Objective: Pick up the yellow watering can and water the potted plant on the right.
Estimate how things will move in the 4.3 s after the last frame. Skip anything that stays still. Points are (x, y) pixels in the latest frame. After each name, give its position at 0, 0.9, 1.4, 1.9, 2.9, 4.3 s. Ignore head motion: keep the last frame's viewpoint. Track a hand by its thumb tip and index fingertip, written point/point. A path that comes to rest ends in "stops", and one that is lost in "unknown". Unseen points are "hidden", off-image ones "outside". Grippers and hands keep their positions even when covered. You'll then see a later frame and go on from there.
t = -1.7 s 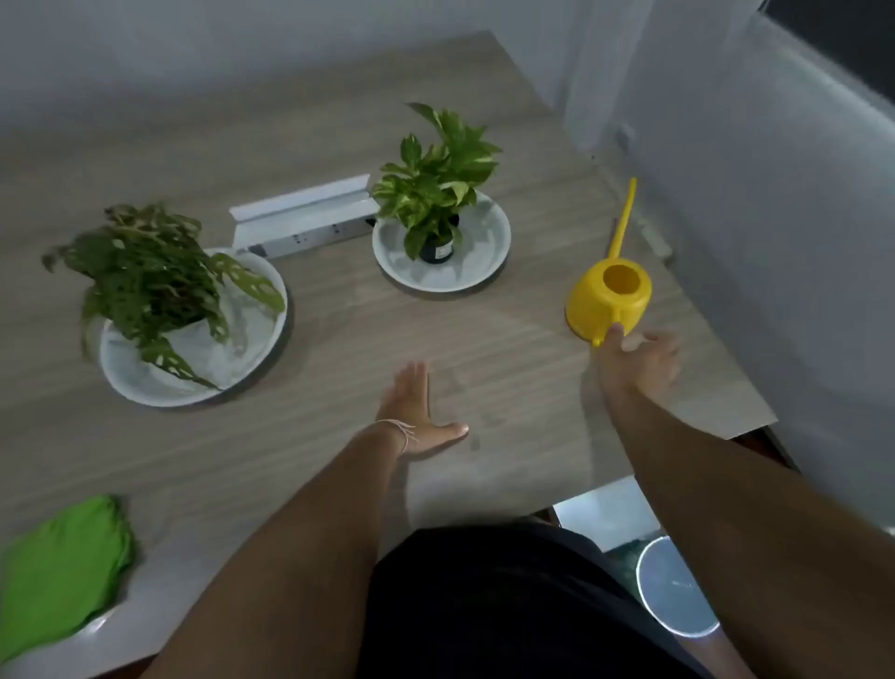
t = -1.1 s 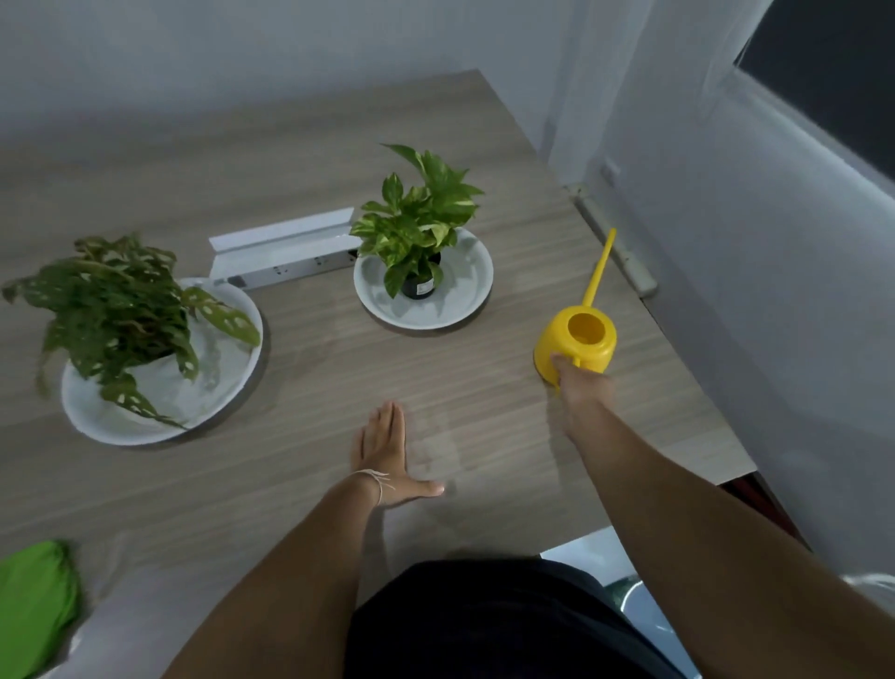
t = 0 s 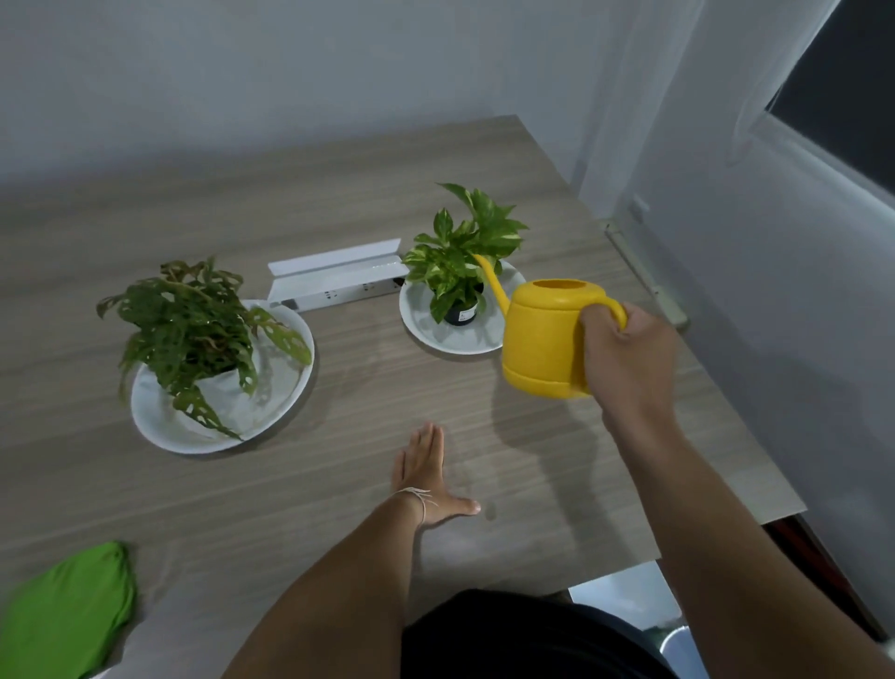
yellow watering can: (551, 337) (558, 309) (569, 298) (555, 306) (554, 289) (546, 293)
right hand: (596, 309)/(616, 341) (606, 269)/(631, 302) (619, 254)/(637, 286) (604, 260)/(626, 290) (606, 243)/(629, 278) (590, 251)/(617, 282)

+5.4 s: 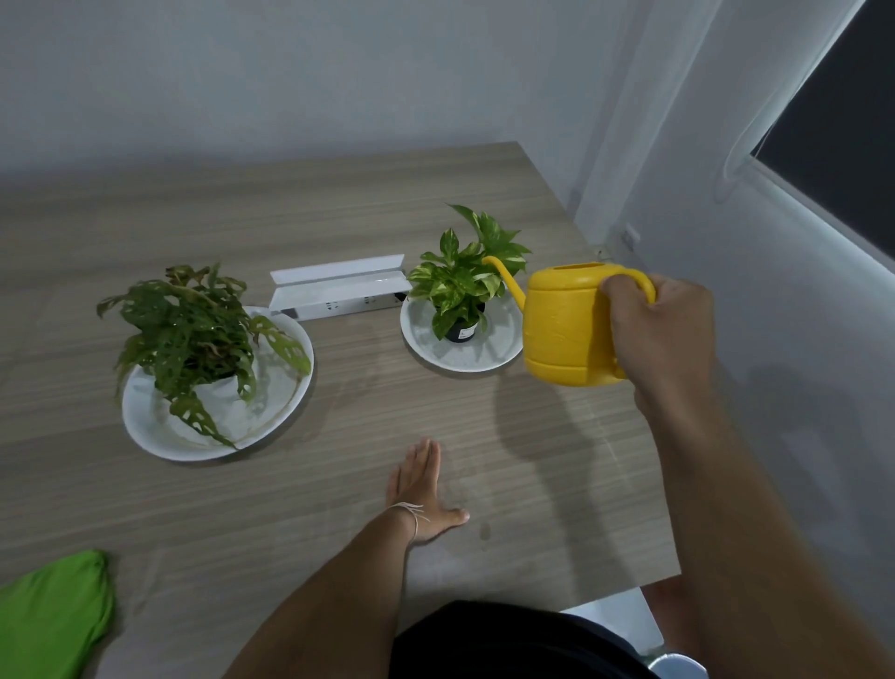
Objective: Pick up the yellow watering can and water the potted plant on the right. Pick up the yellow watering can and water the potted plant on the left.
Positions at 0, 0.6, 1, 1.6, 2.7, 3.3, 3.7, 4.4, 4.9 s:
yellow watering can: (573, 323) (567, 327) (561, 324) (529, 330) (139, 435) (158, 414) (164, 404) (140, 396) (151, 378)
left hand: (467, 512)/(430, 438) (465, 509)/(430, 438) (464, 506)/(431, 439) (441, 504)/(409, 446) (237, 592)/(180, 512) stops
right hand: (617, 275)/(636, 313) (610, 277)/(626, 310) (608, 278)/(625, 314) (581, 302)/(592, 354) (171, 376)/(201, 426) (166, 349)/(217, 384) (165, 338)/(229, 373) (153, 326)/(211, 373) (172, 308)/(193, 359)

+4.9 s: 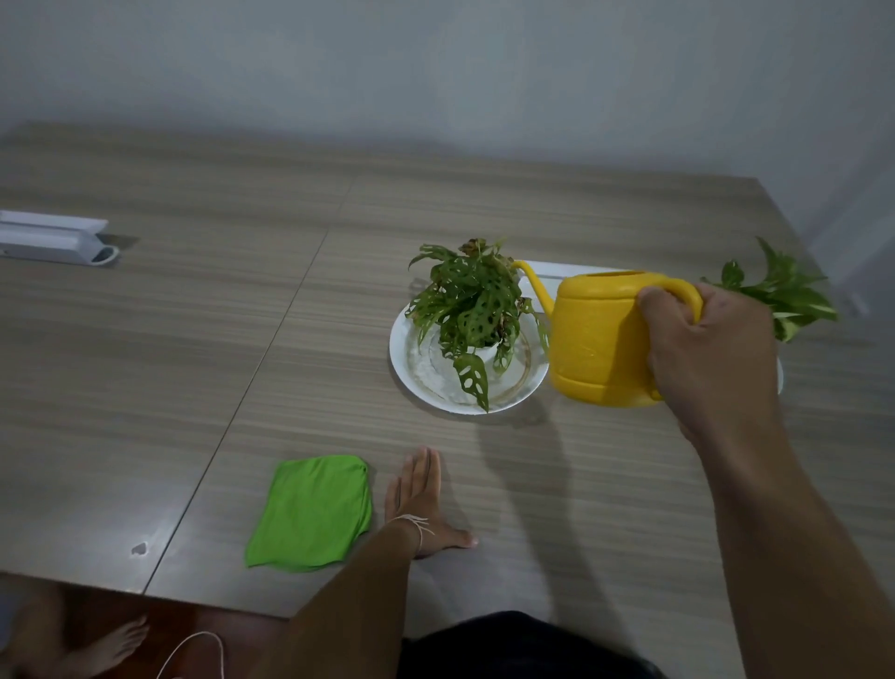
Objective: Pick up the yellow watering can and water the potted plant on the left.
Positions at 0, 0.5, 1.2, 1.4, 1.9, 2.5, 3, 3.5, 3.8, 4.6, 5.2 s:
yellow watering can: (606, 339) (599, 365) (573, 330) (580, 330) (592, 352) (579, 350) (580, 328) (599, 354) (583, 359) (573, 322) (592, 336)
right hand: (653, 283)/(671, 334) (644, 302)/(664, 351) (619, 269)/(651, 325) (628, 271)/(657, 325) (637, 286)/(662, 340) (623, 285)/(651, 341) (628, 269)/(648, 323) (635, 296)/(664, 343) (615, 295)/(630, 338) (618, 267)/(640, 326) (645, 282)/(663, 337)

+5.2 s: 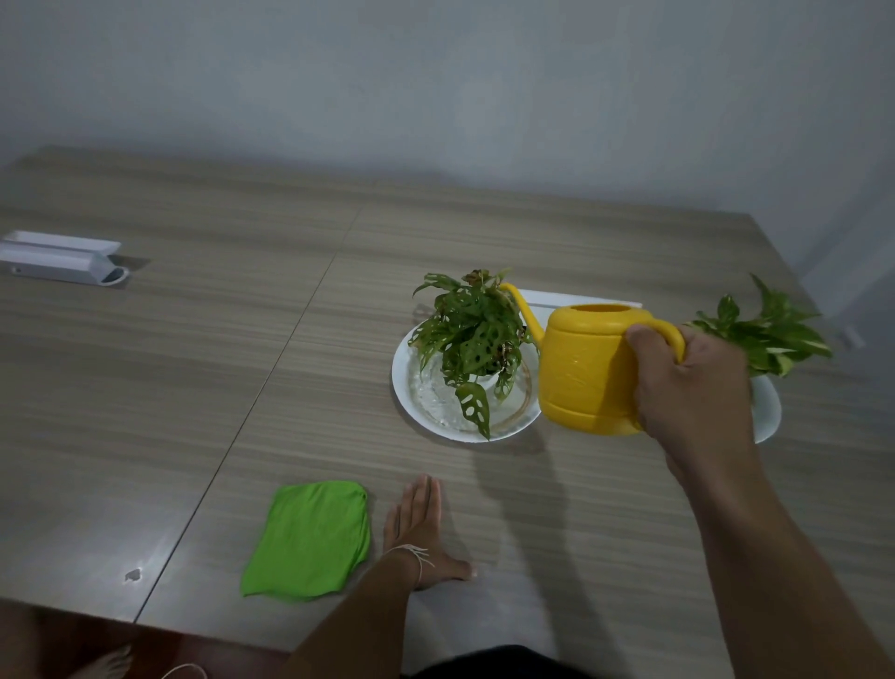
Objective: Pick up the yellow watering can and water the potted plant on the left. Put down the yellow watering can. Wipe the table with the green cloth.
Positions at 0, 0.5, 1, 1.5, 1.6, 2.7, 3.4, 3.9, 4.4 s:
yellow watering can: (592, 370) (570, 371) (567, 386) (565, 396) (569, 399) (823, 558) (794, 530) stops
green cloth: (309, 539) (309, 539) (309, 539) (309, 539) (309, 539) (309, 539) (309, 539) (314, 537) (399, 526)
left hand: (475, 570)/(430, 475) (476, 571)/(430, 476) (474, 571)/(429, 476) (474, 572)/(429, 477) (474, 568)/(428, 475) (757, 570)/(702, 486) (595, 533)/(562, 483) (339, 524)/(329, 501) (415, 525)/(396, 485)
right hand: (642, 322)/(660, 375) (607, 326)/(627, 380) (595, 320)/(624, 386) (609, 337)/(626, 403) (631, 352)/(637, 415) outside/(874, 617) (853, 595)/(881, 604) (596, 544)/(602, 520) (608, 520)/(612, 500)

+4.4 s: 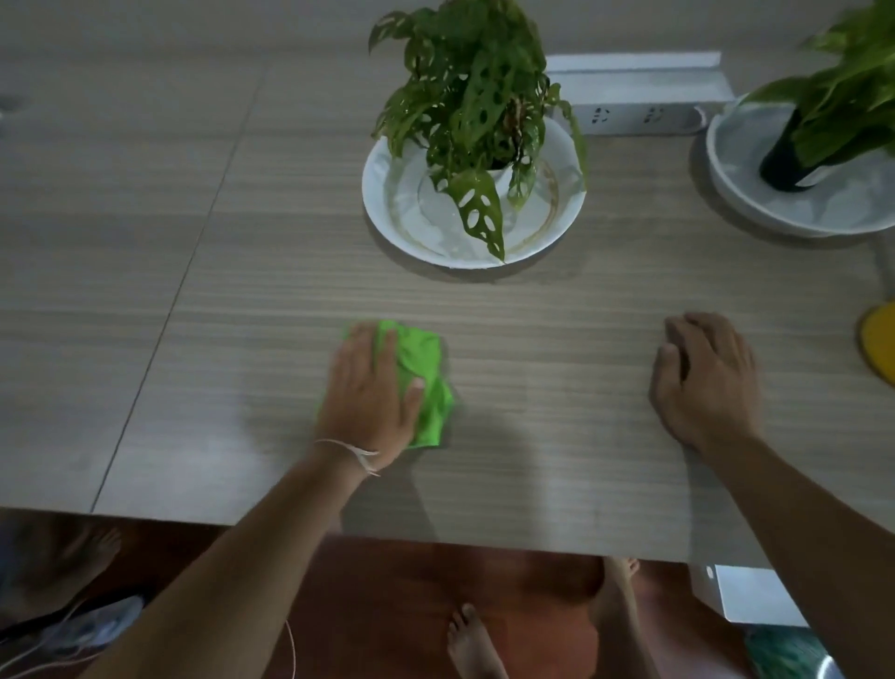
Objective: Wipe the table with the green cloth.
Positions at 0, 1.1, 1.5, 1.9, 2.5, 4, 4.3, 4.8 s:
green cloth: (397, 385) (634, 230) (618, 289) (593, 375) (490, 396) (494, 364) (498, 366) (549, 328)
left hand: (414, 379)/(386, 337) (664, 224)/(640, 180) (649, 291)/(635, 249) (620, 386)/(607, 336) (508, 401)/(492, 344) (371, 381)/(356, 337) stops
right hand: (670, 348)/(674, 326) (676, 346)/(691, 315) (685, 352)/(694, 316) (683, 353)/(690, 321) (628, 365)/(625, 333) (467, 366)/(483, 316) (454, 359)/(477, 314) (512, 311)/(538, 271)

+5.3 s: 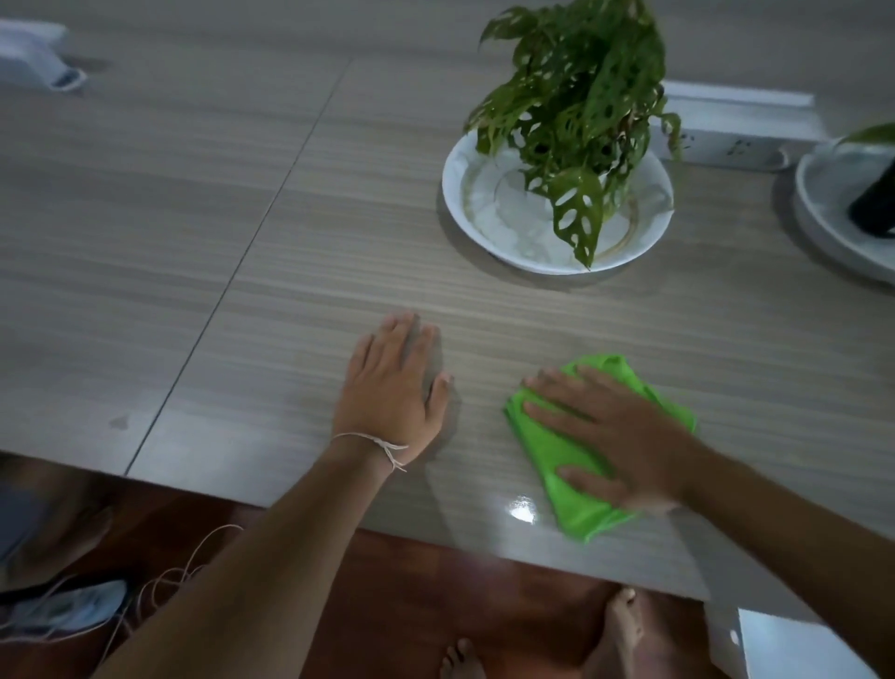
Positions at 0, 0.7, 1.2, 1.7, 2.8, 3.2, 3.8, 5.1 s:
green cloth: (594, 441) (566, 426) (479, 458) (392, 247) (694, 496) (731, 319) (771, 416) (766, 449)
left hand: (439, 376)/(423, 330) (334, 393)/(333, 354) (315, 389)/(309, 355) (309, 388)/(297, 352) (394, 410)/(378, 365) (616, 414)/(604, 360) (620, 410)/(598, 357) (630, 413)/(600, 353)
right hand: (555, 463)/(529, 398) (522, 442)/(500, 381) (423, 496)/(416, 422) (341, 243)/(363, 207) (628, 495)/(649, 428) (678, 309)/(692, 268) (714, 414)/(735, 366) (713, 432)/(741, 379)

